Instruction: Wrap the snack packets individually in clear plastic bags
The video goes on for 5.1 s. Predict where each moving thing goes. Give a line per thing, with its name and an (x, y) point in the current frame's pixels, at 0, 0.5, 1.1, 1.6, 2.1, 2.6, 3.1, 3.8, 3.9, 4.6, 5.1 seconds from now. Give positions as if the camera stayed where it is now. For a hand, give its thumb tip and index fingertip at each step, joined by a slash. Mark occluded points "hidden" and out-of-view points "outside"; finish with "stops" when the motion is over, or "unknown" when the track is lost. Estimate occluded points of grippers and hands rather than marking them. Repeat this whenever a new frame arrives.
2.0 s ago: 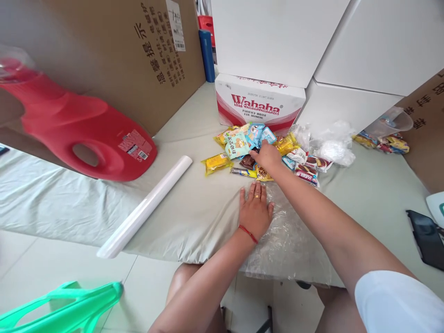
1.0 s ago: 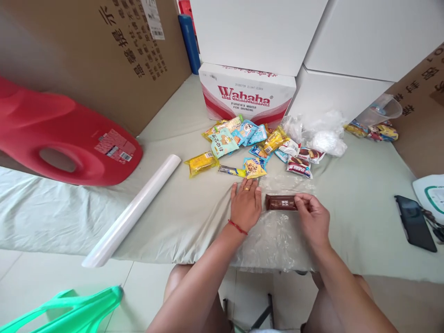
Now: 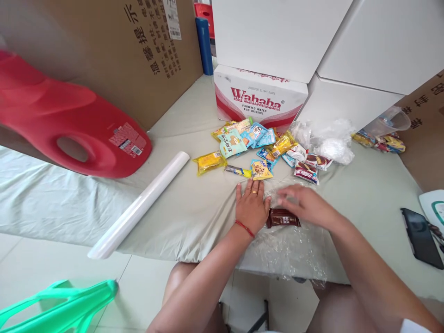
light blue snack packet with barcode: (266, 138) (274, 132) (285, 124) (279, 166) (279, 166) (279, 166) (279, 166) (293, 164) (302, 169) (293, 214) (292, 219)
bright blue snack packet with white lettering: (253, 134) (253, 134) (253, 134) (253, 134) (253, 141) (313, 164) (276, 164) (255, 150) stops
right hand: (276, 203)/(271, 196) (255, 137)/(247, 135) (283, 120)/(284, 113) (266, 138)/(262, 134) (257, 148)/(256, 145) (326, 164)/(323, 169) (308, 167)/(300, 165) (288, 169)/(291, 161) (296, 177)/(299, 167) (289, 224)/(286, 206) (294, 199)/(287, 211)

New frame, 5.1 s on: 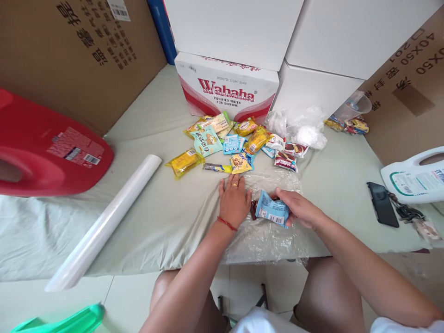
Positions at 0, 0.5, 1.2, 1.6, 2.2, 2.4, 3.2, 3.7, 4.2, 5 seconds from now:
light blue snack packet with barcode: (272, 209) (276, 209) (268, 208) (274, 208) (272, 208) (267, 203) (275, 212) (275, 211) (277, 220) (258, 210)
clear plastic bag: (267, 229) (268, 229) (267, 229) (267, 225) (265, 201) (261, 199) (261, 200) (263, 202) (255, 200) (251, 208)
left hand: (250, 190)/(245, 178) (250, 191)/(245, 177) (260, 192)/(251, 179) (267, 212)/(273, 210) (259, 203)/(270, 208) (247, 197)/(259, 190) (270, 211)/(274, 209) (270, 211)/(274, 211) (267, 215)/(276, 214) (228, 199)/(236, 202)
right hand: (275, 189)/(270, 201) (284, 213)/(274, 194) (286, 221)/(279, 209) (283, 257)/(276, 251) (277, 191)/(277, 197) (274, 191)/(273, 195) (275, 194)/(275, 199) (259, 181)/(261, 173) (270, 202)/(264, 205) (267, 217)/(251, 219)

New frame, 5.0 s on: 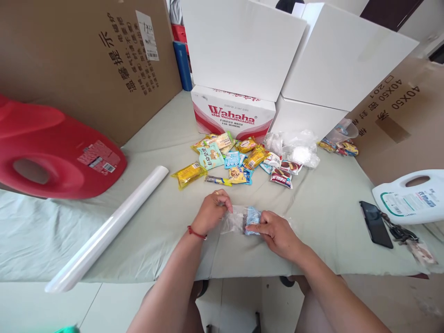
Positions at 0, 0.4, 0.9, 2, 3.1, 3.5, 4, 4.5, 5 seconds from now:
brown snack packet: (246, 221) (245, 223) hidden hidden (269, 207) (325, 194) (337, 174) (348, 156) (348, 156)
light blue snack packet with barcode: (253, 221) (253, 220) (254, 221) (261, 215) (277, 208) (316, 195) (334, 176) (350, 158) (350, 158)
clear plastic bag: (247, 220) (251, 220) (257, 220) (267, 217) (269, 208) (323, 195) (337, 175) (349, 157) (349, 157)
left hand: (226, 210)/(233, 213) (240, 209)/(235, 205) (247, 207)/(239, 209) (262, 221)/(256, 210) (274, 214)/(266, 206) (273, 222)/(272, 220) (268, 224)/(272, 224) (254, 228)/(261, 234) (253, 217)/(260, 218)
right hand: (262, 230)/(246, 231) (259, 235)/(244, 232) (256, 243)/(251, 244) (279, 221)/(282, 224) (275, 213)/(269, 205) (328, 197)/(334, 196) unknown

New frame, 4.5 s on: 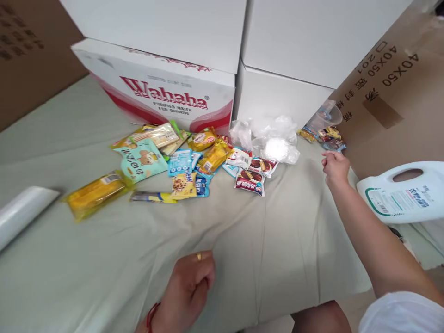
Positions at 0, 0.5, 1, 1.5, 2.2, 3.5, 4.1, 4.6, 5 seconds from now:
clear plastic bag: hidden hidden (236, 185) (219, 232) (181, 222) (219, 221) (221, 205) (232, 213) (233, 213)
crumpled clear plastic bag: hidden hidden (254, 176) (235, 218) (277, 200) (259, 162) stops
left hand: (198, 277)/(205, 290) (202, 253)/(211, 255) (204, 245)/(212, 240) (213, 235)/(218, 233) (180, 226)/(181, 218) (197, 215)/(196, 224) (224, 228)/(223, 228) (218, 235)/(215, 238) (211, 233)/(206, 234)
right hand: (322, 150)/(318, 154) (253, 140)/(256, 142) (249, 191)/(262, 194) (227, 229)/(230, 219) (279, 217)/(285, 218) (243, 221)/(249, 220) (238, 223)/(245, 213) (244, 222)/(246, 222) (267, 214)/(269, 217)

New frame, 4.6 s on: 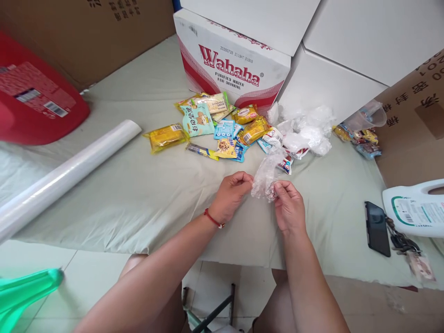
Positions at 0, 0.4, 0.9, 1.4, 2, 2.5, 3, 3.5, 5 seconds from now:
clear plastic bag: (267, 174) (268, 174) (273, 182) (274, 186) (272, 181) (271, 187) (270, 182) (278, 197) (277, 201)
left hand: (255, 186)/(251, 189) (251, 181)/(245, 183) (256, 193)/(252, 195) (262, 181)/(256, 191) (232, 163)/(223, 169) (220, 158)/(223, 169) (237, 170)/(233, 166) (262, 194)/(270, 190) (250, 195)/(243, 198)
right hand: (276, 183)/(275, 186) (296, 183)/(296, 188) (291, 179)/(290, 183) (293, 180)/(288, 185) (306, 178)/(300, 184) (308, 183)/(304, 187) (302, 189)/(305, 184) (252, 207)/(261, 187) (296, 199)/(289, 199)

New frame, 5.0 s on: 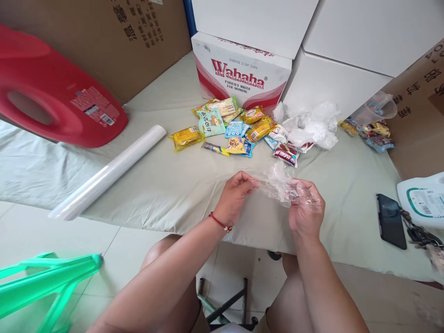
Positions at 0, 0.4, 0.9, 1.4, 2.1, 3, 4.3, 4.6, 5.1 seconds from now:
clear plastic bag: (281, 186) (266, 193) (256, 188) (253, 193) (257, 193) (255, 198) (276, 207) (266, 208) (262, 194)
left hand: (258, 181)/(252, 184) (240, 168)/(230, 168) (226, 162)/(214, 161) unknown
right hand: (298, 183)/(292, 185) (301, 194)/(299, 198) (287, 178)/(285, 190) (280, 181)/(277, 190) (272, 183)/(273, 183) (297, 207)/(295, 194) (320, 196)/(321, 192) (245, 193)/(243, 185) (228, 176)/(231, 162)

